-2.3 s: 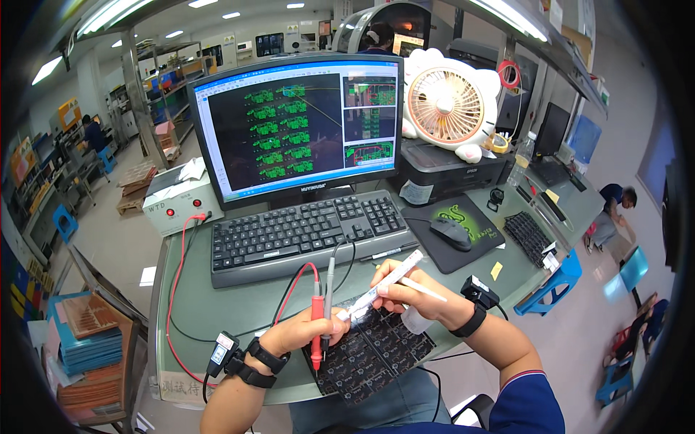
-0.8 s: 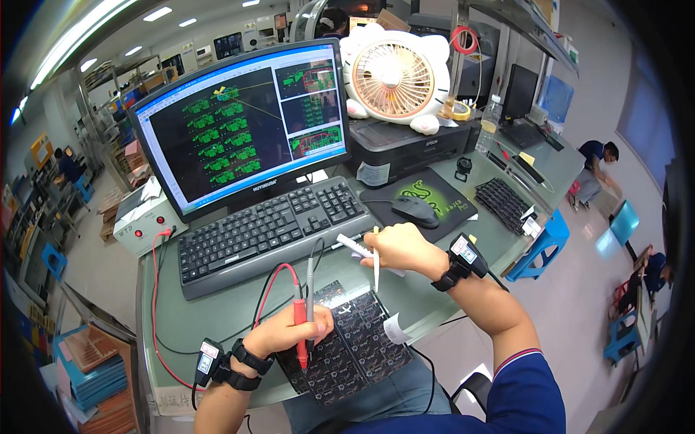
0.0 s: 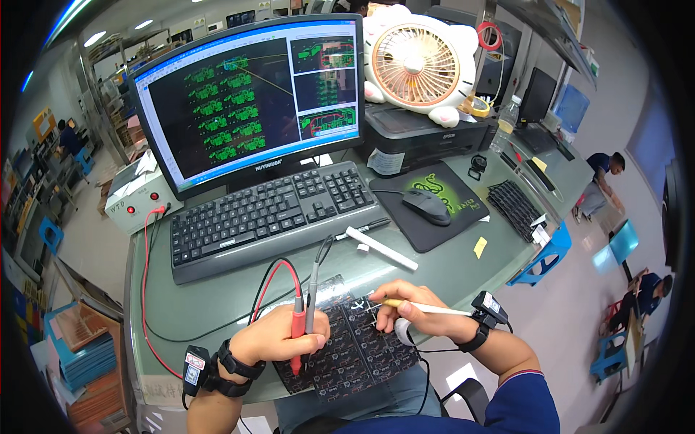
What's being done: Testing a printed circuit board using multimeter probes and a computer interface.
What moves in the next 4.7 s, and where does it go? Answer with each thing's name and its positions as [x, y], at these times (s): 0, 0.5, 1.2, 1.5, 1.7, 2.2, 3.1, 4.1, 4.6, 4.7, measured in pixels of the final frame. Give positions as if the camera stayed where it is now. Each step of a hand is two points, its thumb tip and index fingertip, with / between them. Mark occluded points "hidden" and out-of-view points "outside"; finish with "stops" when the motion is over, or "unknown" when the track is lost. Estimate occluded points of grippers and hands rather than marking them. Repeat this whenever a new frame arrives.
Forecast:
white and yellow craft knife: [424, 308] [408, 319] [411, 324] [412, 327] [408, 325] [409, 322] [474, 305] [403, 234] [394, 241] [408, 219]
red and grey test probes: [303, 320] [309, 324] [312, 320] [314, 321] [313, 320] [312, 320] [273, 285] [226, 262] stops
black circuit board panel: [364, 347] [364, 347] [364, 347] [364, 347] [364, 347] [364, 347] [364, 320] [323, 259] [312, 247] [329, 223]
left hand: [322, 340]/[311, 348] [330, 332]/[322, 355] [331, 326]/[326, 350] [331, 328]/[328, 352] [329, 327]/[328, 351] [330, 325]/[330, 349] [292, 290]/[314, 303] [253, 260]/[263, 247] [239, 253]/[255, 233] [234, 250]/[250, 232]
right hand: [396, 301]/[375, 305] [376, 319]/[379, 308] [380, 325]/[386, 316] [382, 324]/[386, 317] [380, 322]/[384, 315] [380, 320]/[385, 311] [442, 298]/[451, 288] [379, 227]/[380, 220] [374, 230]/[369, 221] [391, 205]/[389, 194]

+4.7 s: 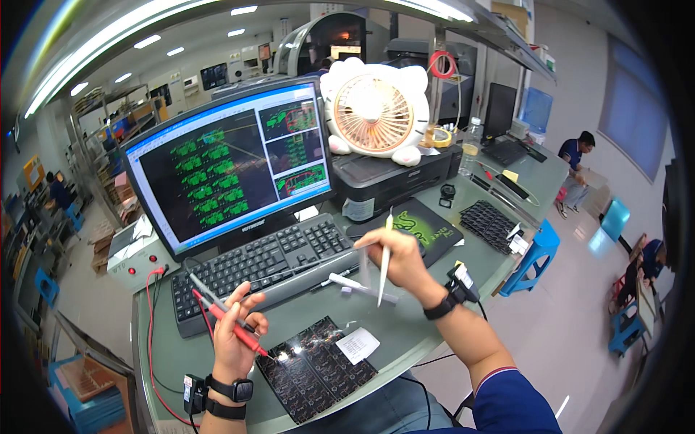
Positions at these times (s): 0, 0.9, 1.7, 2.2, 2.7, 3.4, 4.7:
white paint marker: [362, 289] [362, 289] [362, 289] [362, 289] [360, 282] [345, 289] [345, 289]
white and yellow craft knife: [386, 258] [428, 219] [410, 270] [343, 355] [380, 278] [365, 283] [328, 278]
red and grey test probes: [226, 315] [232, 318] [222, 320] [216, 314] [255, 305] [279, 327] [308, 347]
black circuit board panel: [315, 271] [393, 202] stops
black circuit board panel: [316, 369] [316, 369] [316, 369] [303, 362] [311, 362] stops
left hand: [235, 302]/[247, 285] [239, 301]/[254, 297] [220, 299]/[244, 317] [208, 292]/[230, 309] [248, 283]/[274, 298] [301, 331]/[303, 339] outside
right hand: [369, 248]/[365, 239] [425, 214]/[420, 209] [388, 269]/[382, 253] [333, 377]/[315, 348] [368, 282]/[365, 273] [342, 281]/[343, 267] [351, 268]/[346, 255]

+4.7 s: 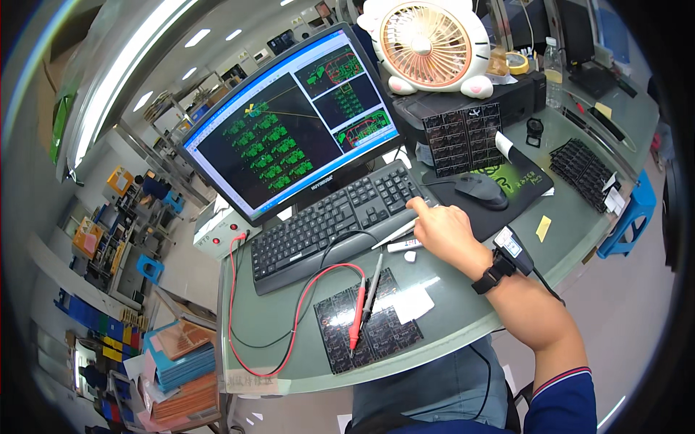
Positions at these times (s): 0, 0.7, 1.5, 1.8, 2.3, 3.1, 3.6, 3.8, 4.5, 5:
left hand: outside outside outside outside outside outside/[356, 427] outside/[357, 433] outside outside/[392, 425] outside
right hand: [421, 221]/[415, 206] [423, 230]/[417, 216] [432, 425]/[437, 418] [420, 426]/[428, 414] [424, 414]/[434, 407] [471, 423]/[483, 417] [433, 392]/[437, 389] [426, 399]/[429, 395] [421, 419]/[427, 413] outside/[446, 426]

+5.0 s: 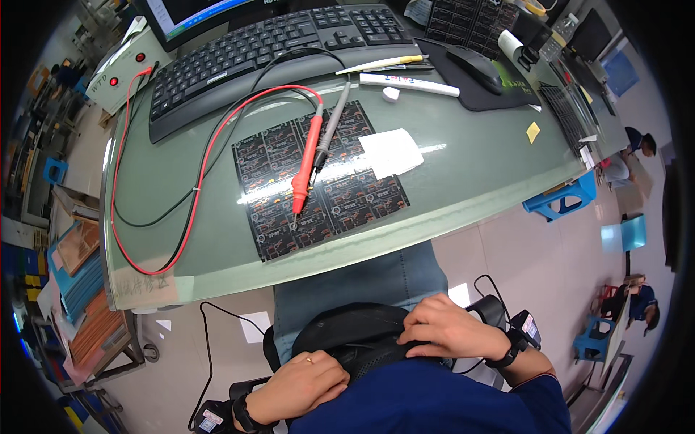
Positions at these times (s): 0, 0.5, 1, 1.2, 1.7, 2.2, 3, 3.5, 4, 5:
left hand: [345, 388]/[344, 381] [350, 378]/[348, 366] [388, 374]/[391, 362] [386, 375]/[401, 364] [389, 345]/[410, 331] [404, 334]/[414, 323] [409, 334]/[410, 324] [384, 348]/[396, 334] [340, 352]/[370, 347] [321, 385]/[321, 369]
right hand: [412, 355]/[411, 343] [416, 346]/[404, 335] [426, 353]/[413, 343] [438, 362]/[428, 352] [435, 352]/[427, 341] [433, 343]/[433, 336] [435, 344]/[435, 339] [432, 345]/[432, 341] [404, 348]/[404, 340] [404, 348]/[382, 325]

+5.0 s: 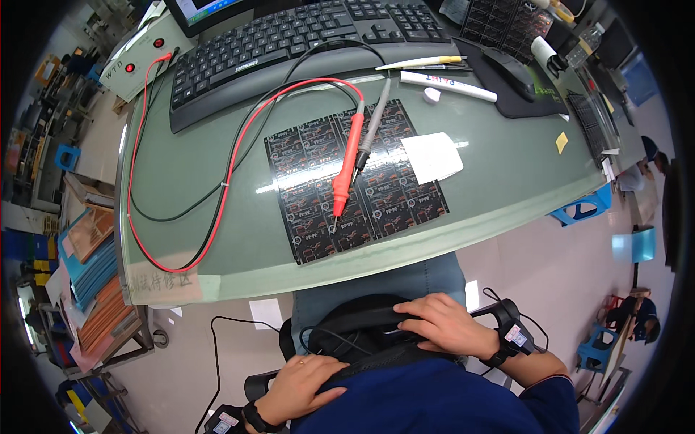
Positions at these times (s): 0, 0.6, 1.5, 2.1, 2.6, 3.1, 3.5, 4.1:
left hand: [341, 383]/[342, 367] [366, 374]/[367, 350] [383, 376]/[375, 343] [364, 336]/[362, 326] [366, 324]/[362, 320] stops
right hand: [423, 348]/[404, 326] [428, 349]/[410, 322] [419, 326]/[418, 316] [423, 332]/[420, 324] [424, 344]/[416, 336] unknown

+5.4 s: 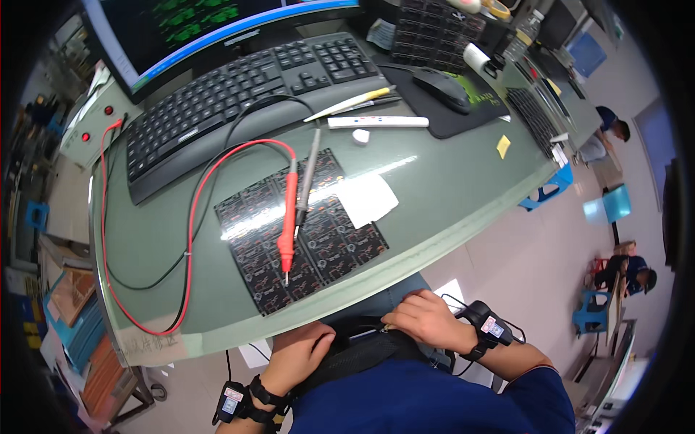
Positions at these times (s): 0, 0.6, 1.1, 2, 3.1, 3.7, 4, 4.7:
left hand: [332, 342]/[330, 336] [338, 352]/[340, 337] [299, 399]/[300, 387] [305, 391]/[303, 387] [308, 398]/[300, 395] [323, 402]/[318, 397] [327, 408]/[327, 403] [311, 401]/[306, 396]
right hand: [393, 327]/[389, 320] [363, 334]/[351, 328] [323, 345]/[316, 343] [307, 373]/[301, 371] [309, 382]/[301, 382] [346, 350]/[332, 349] [345, 381]/[334, 374] [358, 356]/[342, 357]

